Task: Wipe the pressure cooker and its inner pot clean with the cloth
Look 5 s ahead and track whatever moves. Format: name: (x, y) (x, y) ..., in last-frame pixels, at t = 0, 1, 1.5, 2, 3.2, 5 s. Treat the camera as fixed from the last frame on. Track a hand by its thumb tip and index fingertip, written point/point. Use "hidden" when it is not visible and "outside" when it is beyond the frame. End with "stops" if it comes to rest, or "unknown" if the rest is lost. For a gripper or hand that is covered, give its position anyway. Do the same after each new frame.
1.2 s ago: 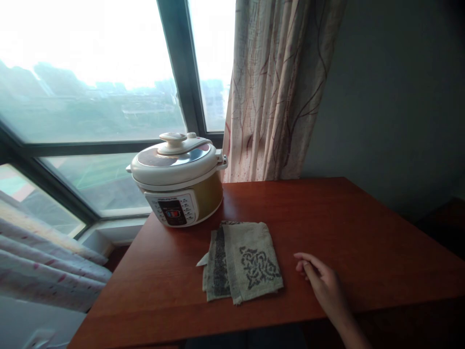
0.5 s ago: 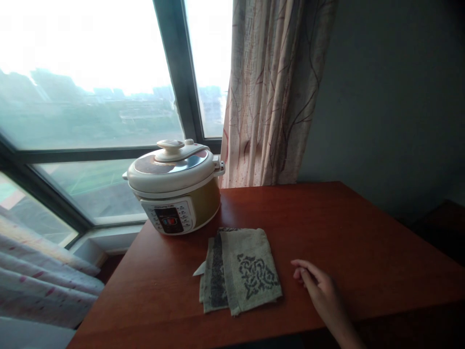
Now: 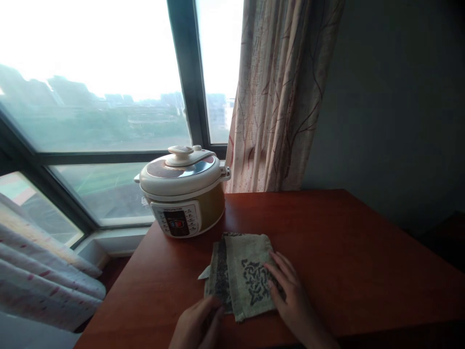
cream and gold pressure cooker: (184, 195) (184, 195) (185, 197) (195, 200) (238, 210) (237, 211)
right hand: (271, 282)/(263, 266) (244, 197)/(243, 195) (224, 173)/(224, 176) (236, 174)/(237, 177) unknown

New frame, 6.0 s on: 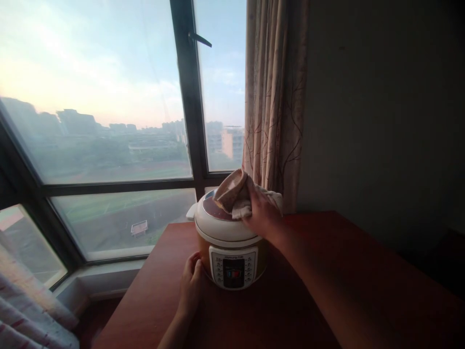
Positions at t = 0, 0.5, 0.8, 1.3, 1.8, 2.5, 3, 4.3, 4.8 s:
patterned grey-green cloth: (243, 197) (249, 182) (250, 186) (257, 209) (245, 193) (246, 192) (248, 214) (223, 178) (235, 183)
left hand: (199, 259)/(200, 254) (197, 259)/(198, 254) (174, 244)/(177, 236) (194, 206)/(194, 203) (194, 211)/(193, 205) stops
right hand: (243, 208)/(244, 186) (257, 192)/(253, 181) (256, 199)/(250, 188) (265, 229)/(247, 208) (259, 203)/(250, 188) (259, 202)/(252, 189) (257, 237)/(239, 212) (225, 174)/(228, 171) (239, 182)/(235, 184)

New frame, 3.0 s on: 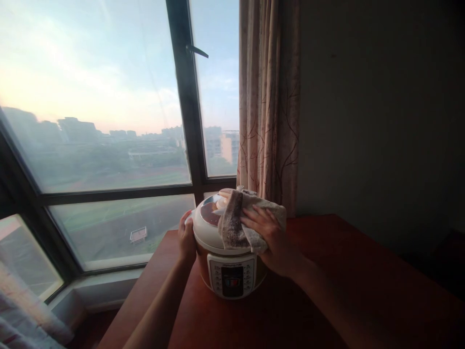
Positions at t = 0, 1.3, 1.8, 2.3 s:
patterned grey-green cloth: (246, 220) (222, 184) (233, 188) (240, 187)
right hand: (255, 244)/(237, 219) (223, 179)/(226, 177) (237, 188)/(233, 189) (248, 197)/(244, 188)

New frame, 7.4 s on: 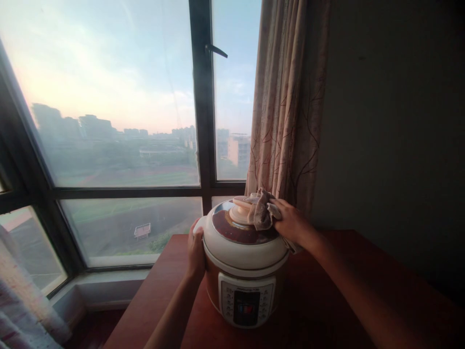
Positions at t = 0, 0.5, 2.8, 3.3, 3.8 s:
patterned grey-green cloth: (260, 209) (262, 190) (223, 227) (224, 199) hidden
left hand: (200, 226)/(202, 220) (200, 227)/(202, 219) (230, 251)/(227, 236) (231, 211)/(236, 198) unknown
right hand: (273, 218)/(265, 202) (260, 191)/(263, 189) (286, 207)/(279, 204) (286, 210)/(276, 209) (287, 212)/(277, 210)

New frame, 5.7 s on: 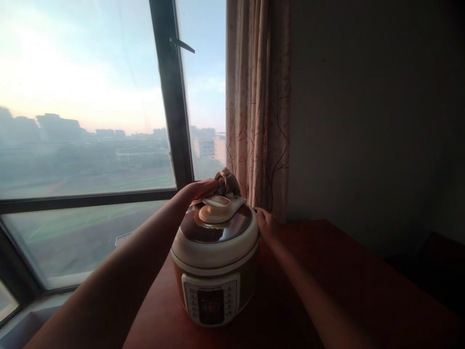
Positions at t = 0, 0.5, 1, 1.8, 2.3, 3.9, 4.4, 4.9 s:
patterned grey-green cloth: hidden (241, 186) (219, 188) (235, 190) (209, 192) (202, 193) (222, 192) (241, 191)

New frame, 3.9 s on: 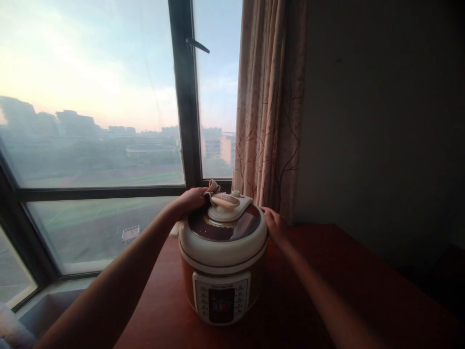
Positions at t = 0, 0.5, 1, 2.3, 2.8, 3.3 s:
patterned grey-green cloth: (211, 190) (231, 190) (250, 190) (209, 254) (245, 252) (276, 270)

